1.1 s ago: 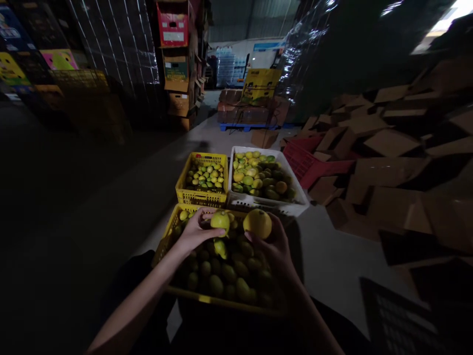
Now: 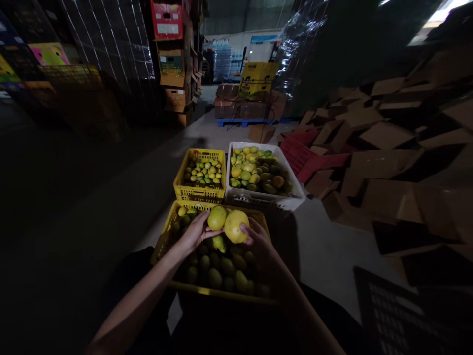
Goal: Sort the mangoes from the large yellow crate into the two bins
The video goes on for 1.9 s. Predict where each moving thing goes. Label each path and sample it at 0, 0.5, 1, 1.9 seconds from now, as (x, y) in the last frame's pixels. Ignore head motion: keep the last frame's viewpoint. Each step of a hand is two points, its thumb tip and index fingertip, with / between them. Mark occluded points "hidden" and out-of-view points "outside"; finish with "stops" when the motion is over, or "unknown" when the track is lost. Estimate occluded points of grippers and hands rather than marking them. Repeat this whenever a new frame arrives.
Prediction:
left hand: (211, 211)/(216, 212) (208, 212)/(216, 239) (219, 219)/(218, 225) (213, 216)/(211, 208)

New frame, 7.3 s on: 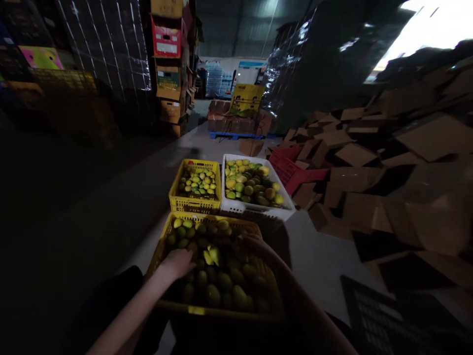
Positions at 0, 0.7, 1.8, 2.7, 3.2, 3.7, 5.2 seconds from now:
large yellow-green mango: hidden hidden (232, 241) (244, 233) (245, 235) (239, 247) (240, 242)
small yellow mango: hidden hidden hidden hidden hidden (203, 227) (215, 235)
left hand: (194, 265)/(192, 264) (217, 289)/(223, 281) (231, 235)/(227, 239) (187, 275)/(190, 281) (194, 270)/(194, 267) (196, 220)/(207, 218) (213, 225)/(218, 237)
right hand: (238, 236)/(239, 234) (246, 266)/(249, 261) (229, 249)/(230, 230) (242, 240)/(248, 223) (239, 242)/(246, 226) (235, 247)/(235, 239) (246, 233)/(233, 237)

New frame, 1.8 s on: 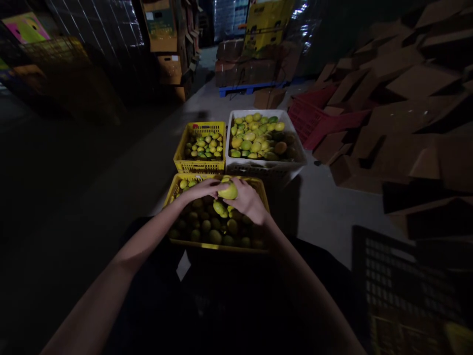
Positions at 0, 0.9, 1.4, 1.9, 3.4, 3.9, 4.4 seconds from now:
large yellow-green mango: (228, 191) (239, 182) (239, 184) (230, 193) (232, 189) (231, 186) (231, 183)
small yellow mango: hidden hidden hidden (198, 181) (208, 185) (210, 184) (212, 183)
left hand: (226, 186)/(225, 191) (197, 224)/(200, 229) (202, 220)/(202, 218) (192, 175)/(202, 172) (205, 176)/(211, 187) (214, 184)/(213, 185) (215, 191)/(211, 180)
right hand: (226, 198)/(227, 182) (236, 189)/(243, 173) (232, 190)/(241, 177) (224, 192)/(228, 188) (236, 179)/(226, 186) unknown

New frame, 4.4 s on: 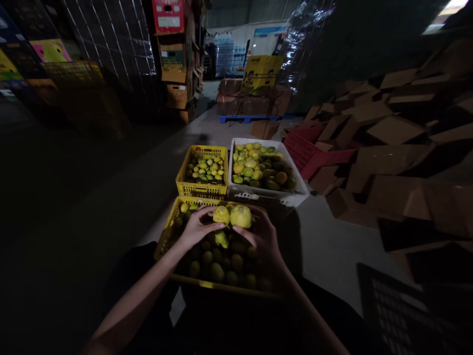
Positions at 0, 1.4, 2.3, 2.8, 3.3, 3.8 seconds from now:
large yellow-green mango: (241, 217) (233, 230) (233, 218) (231, 225) (233, 222) (234, 219)
small yellow mango: (221, 215) (217, 227) (213, 214) (213, 227) (209, 231) (210, 216)
left hand: (224, 225)/(219, 210) (219, 221)/(217, 222) (209, 214)/(209, 206) (219, 221)/(221, 213) (208, 216)/(216, 224) (218, 226)/(212, 208)
right hand: (235, 226)/(244, 210) (231, 226)/(226, 221) (235, 226)/(236, 212) (227, 224)/(229, 219) unknown

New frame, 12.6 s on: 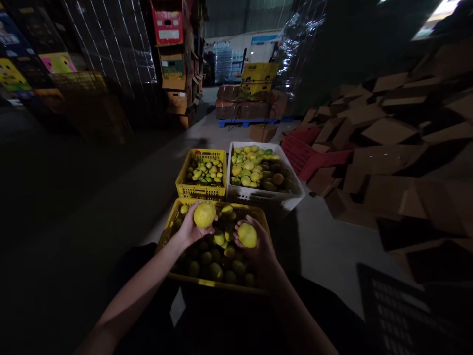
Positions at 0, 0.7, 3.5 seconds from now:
large round yellow mango: (205, 215) (205, 210) (218, 232)
small yellow-green mango: (248, 235) (240, 220) hidden
left hand: (199, 200)/(214, 209) (200, 200)/(211, 199) (216, 207)/(222, 210)
right hand: (245, 217)/(242, 222) (237, 219)/(236, 220) (204, 291)/(200, 290)

